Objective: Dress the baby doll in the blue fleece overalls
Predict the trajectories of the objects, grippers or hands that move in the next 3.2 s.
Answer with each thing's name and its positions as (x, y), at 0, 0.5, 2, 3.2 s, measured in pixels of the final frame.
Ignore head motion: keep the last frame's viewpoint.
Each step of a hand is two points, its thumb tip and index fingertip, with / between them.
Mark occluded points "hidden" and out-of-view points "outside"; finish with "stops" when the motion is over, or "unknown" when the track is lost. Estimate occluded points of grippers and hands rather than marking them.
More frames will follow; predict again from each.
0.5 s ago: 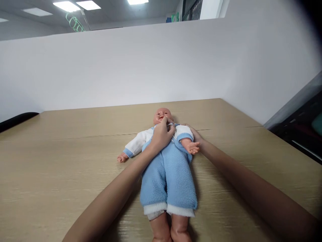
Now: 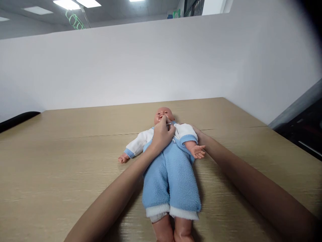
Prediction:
left hand: (171, 126)/(170, 125) (176, 126)/(176, 125) (191, 141)/(194, 132) (193, 139)/(196, 132)

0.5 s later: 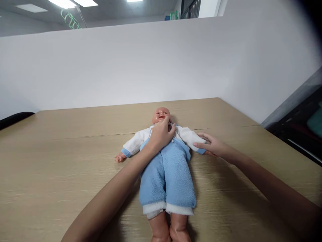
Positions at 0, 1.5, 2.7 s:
left hand: (173, 125)/(172, 125) (187, 140)/(189, 132) (189, 138)/(192, 132)

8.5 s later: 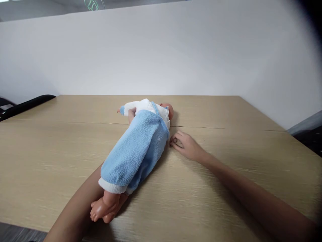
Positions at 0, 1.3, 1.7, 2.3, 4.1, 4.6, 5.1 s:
baby doll in white shirt: hidden (165, 139) (173, 142) (185, 147) stops
blue fleece overalls: (139, 148) (163, 153) (171, 158) (184, 163) stops
right hand: (173, 143)/(173, 143) (208, 158)/(218, 167) (210, 154)/(210, 158) (242, 133)/(214, 132) (232, 135)/(223, 130) unknown

